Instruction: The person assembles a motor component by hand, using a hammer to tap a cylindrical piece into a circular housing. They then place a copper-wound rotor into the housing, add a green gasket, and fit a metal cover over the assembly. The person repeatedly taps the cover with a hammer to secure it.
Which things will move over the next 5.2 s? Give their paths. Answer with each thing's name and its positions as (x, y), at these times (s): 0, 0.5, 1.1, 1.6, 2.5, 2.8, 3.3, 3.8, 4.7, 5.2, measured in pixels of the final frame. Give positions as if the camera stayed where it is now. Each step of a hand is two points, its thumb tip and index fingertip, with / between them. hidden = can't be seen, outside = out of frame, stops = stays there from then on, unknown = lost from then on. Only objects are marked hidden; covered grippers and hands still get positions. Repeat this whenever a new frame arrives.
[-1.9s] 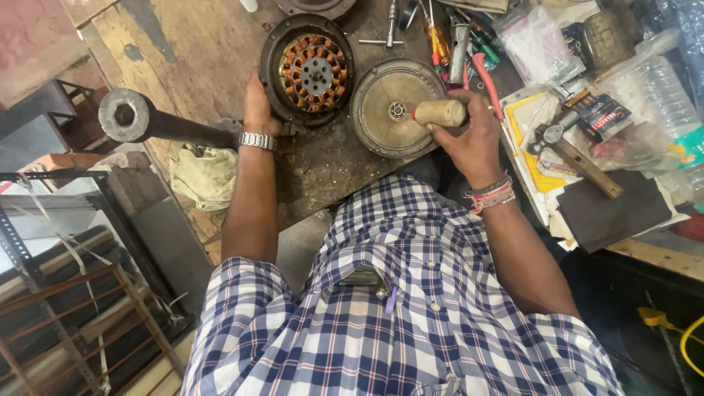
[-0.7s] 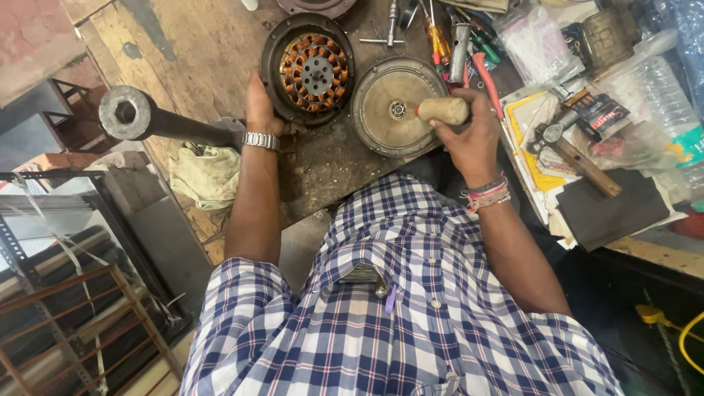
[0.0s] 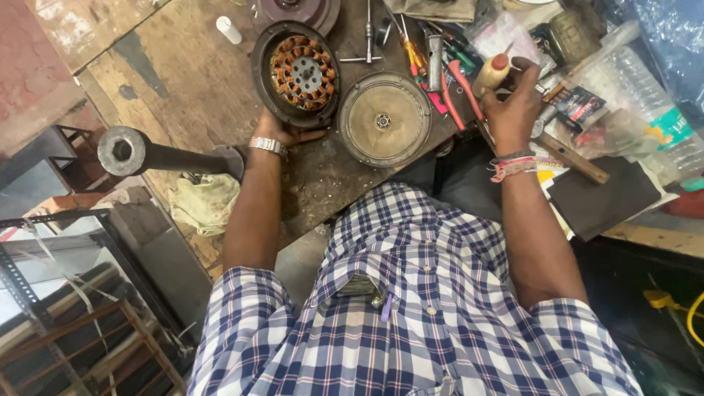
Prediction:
dark motor housing with copper windings: (296, 75) (301, 75) (304, 75) (308, 79) (299, 79) (297, 83) (348, 78) (358, 83) (366, 97) (365, 98)
green-edged metal ring: hidden outside outside outside outside outside (344, 66) (354, 81) (366, 95) (366, 98)
left hand: (274, 79)/(314, 88) (279, 70)/(301, 61) (280, 63)/(306, 55) (287, 71)/(309, 66) (274, 65)/(302, 55) (259, 78)/(292, 62) (316, 85)/(347, 71) (332, 93)/(353, 78) (348, 85)/(376, 69) (342, 84)/(377, 68)
right hand: (486, 91)/(516, 68) (495, 111)/(529, 94) outside outside outside (479, 47)/(484, 30) (376, 126)/(363, 109) (376, 140)/(369, 127) (349, 152)/(383, 50) (344, 153)/(387, 53)

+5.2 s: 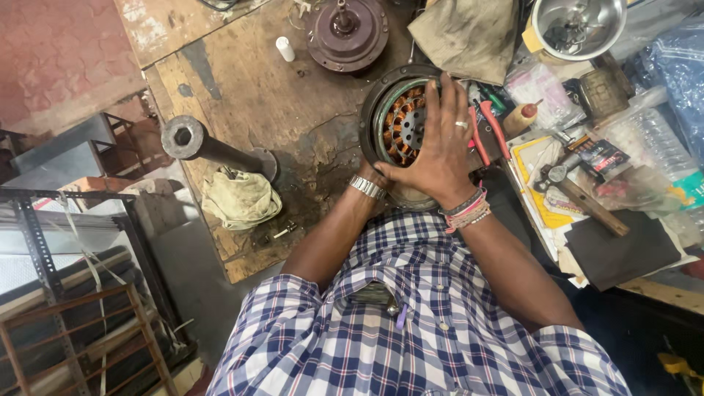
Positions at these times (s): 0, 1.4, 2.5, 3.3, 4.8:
dark motor housing with copper windings: (400, 121) (392, 112) (405, 113) (419, 128) (332, 82)
green-edged metal ring: (407, 121) (388, 113) (410, 116) (428, 127) (324, 218)
left hand: (381, 106)/(415, 96) (399, 129)/(416, 113) (377, 110)/(405, 102) (386, 121)/(397, 125) (300, 60)/(303, 67)
right hand: (377, 169)/(433, 83) (442, 147)/(440, 121) (398, 174)/(462, 89) (392, 176)/(456, 85) (355, 243)/(327, 201)

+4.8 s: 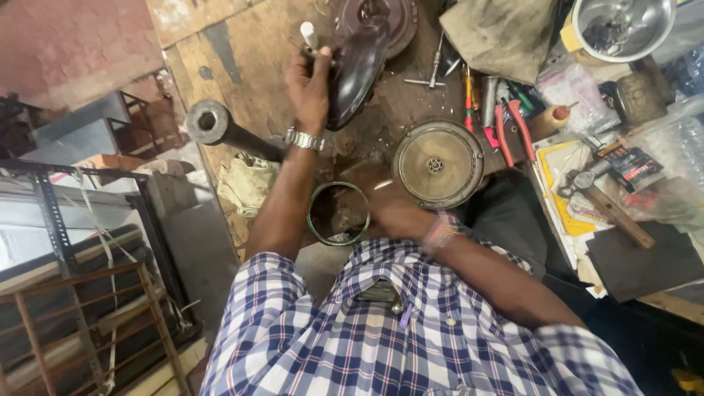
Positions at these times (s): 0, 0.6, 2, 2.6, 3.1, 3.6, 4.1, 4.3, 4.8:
dark motor housing with copper windings: (354, 75) (357, 91) (435, 140) (438, 142) (438, 147) (437, 143) (431, 145) (434, 152) (434, 152)
round metal cover with beige interior: (438, 165) (386, 131) (327, 120) stops
short steel socket tube: (489, 101) (489, 101) (495, 92) (475, 106) (448, 121) (482, 117) (437, 123) (429, 121) (435, 125)
left hand: (323, 50)/(326, 58) (312, 74)/(314, 85) (433, 158)/(423, 108) (438, 160)/(429, 105) (437, 161)/(427, 105) (434, 161)/(427, 105) (434, 161)/(424, 107) (440, 144)/(434, 105) (442, 138)/(441, 114)
right hand: (367, 240)/(342, 195) (409, 186)/(398, 166) (483, 113)/(506, 90) (463, 124)/(476, 98) (439, 135)/(451, 109) (470, 134)/(473, 94) (431, 145)/(452, 94) (547, 163)/(570, 135) (607, 222)/(624, 207)

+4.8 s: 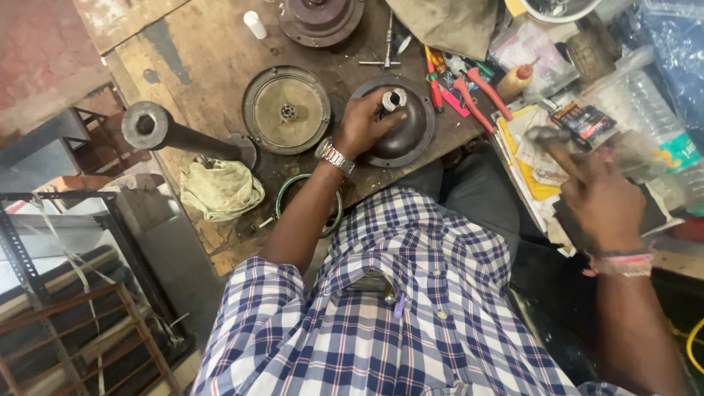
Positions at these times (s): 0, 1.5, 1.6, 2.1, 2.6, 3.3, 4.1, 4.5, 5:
dark motor housing with copper windings: (398, 124) (398, 124) (398, 124) (398, 124) (398, 124) (398, 124) (398, 124) (398, 121) (327, 72)
short steel socket tube: (393, 102) (392, 104) (391, 104) (389, 104) (382, 112) (280, 5) (215, 82) stops
wooden-handled hammer: (567, 160) hidden (425, 113) (442, 99) (425, 144) (559, 166) (575, 184) stops
left hand: (403, 115)/(398, 92) (400, 122)/(395, 100) (398, 125)/(394, 102) (400, 119)/(396, 95) (389, 123)/(389, 100) (303, 24)/(279, 13) (275, 76)/(257, 67) (405, 112)/(367, 74) (300, 56)/(334, 44)
right hand: (568, 181)/(582, 164) (517, 133)/(516, 104) (443, 149)/(458, 122) (452, 144)/(466, 96) (432, 180)/(446, 154) (553, 189)/(572, 171) (485, 178)/(492, 156) (433, 196)/(435, 178) (355, 212)/(334, 204)

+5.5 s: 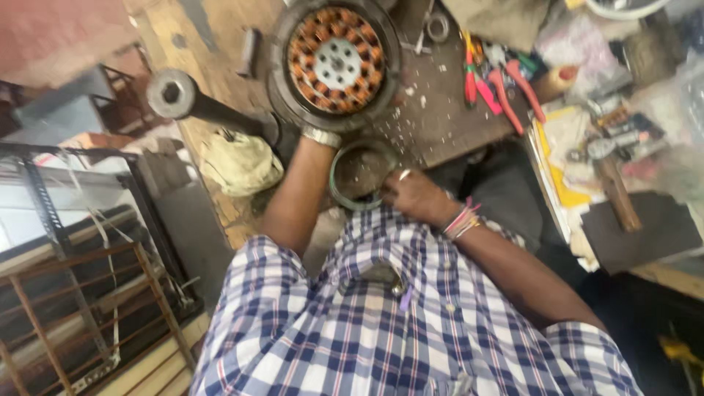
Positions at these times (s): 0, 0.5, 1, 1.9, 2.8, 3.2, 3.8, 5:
dark motor housing with copper windings: (334, 64) (372, 65) (405, 47) (373, 56) (391, 62) (398, 68) (442, 100) (442, 106)
green-edged metal ring: (364, 174) (484, 134) (534, 114) (548, 99) (560, 100) (563, 98) (474, 76) (438, 105)
left hand: (326, 46)/(358, 38) (350, 31)/(371, 32) (363, 10)/(382, 6) (368, 50)/(408, 40) (370, 59)/(416, 46) (379, 58)/(419, 48) (432, 98)/(461, 98) (421, 93)/(452, 87)
right hand: (395, 203)/(384, 196) (495, 177)/(495, 161) (538, 167)/(539, 154) (542, 155)/(556, 153) (549, 148)/(561, 142) (548, 145)/(565, 140) (486, 134)/(472, 119) (413, 185)/(481, 95)

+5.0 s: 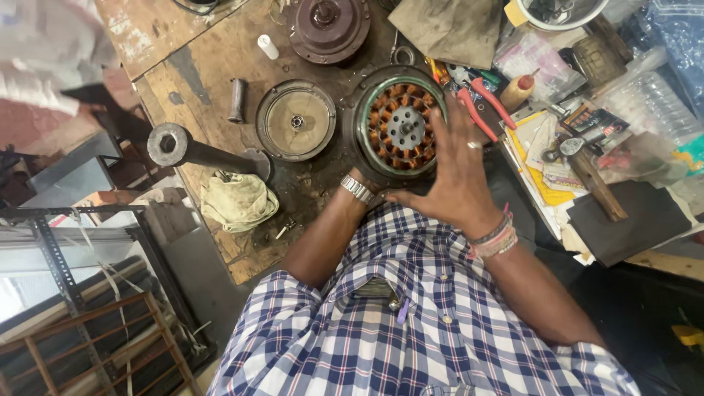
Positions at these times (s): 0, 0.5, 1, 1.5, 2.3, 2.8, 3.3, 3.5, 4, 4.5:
dark motor housing with copper windings: (400, 124) (400, 136) (397, 135) (385, 124) (393, 120) (393, 128) (391, 137) (390, 137) (390, 141) (401, 136)
green-edged metal ring: (404, 124) (410, 138) (408, 137) (384, 123) (394, 119) (398, 128) (394, 140) (393, 139) (395, 145) (407, 140)
left hand: (390, 116)/(418, 107) (393, 118)/(418, 111) (388, 114)/(418, 110) (384, 121)/(410, 108) (392, 117)/(418, 107) (382, 113)/(412, 101) (378, 113)/(410, 101) (380, 117)/(410, 104) (386, 134)/(403, 121) (388, 119)/(417, 110)
right hand: (388, 200)/(432, 110) (386, 191)/(426, 91) (374, 193)/(424, 94) (427, 148)/(428, 121) (395, 171)/(439, 115) (389, 192)/(451, 105) (373, 197)/(425, 103) (389, 195)/(413, 113) (421, 168)/(386, 146) (383, 193)/(428, 101)

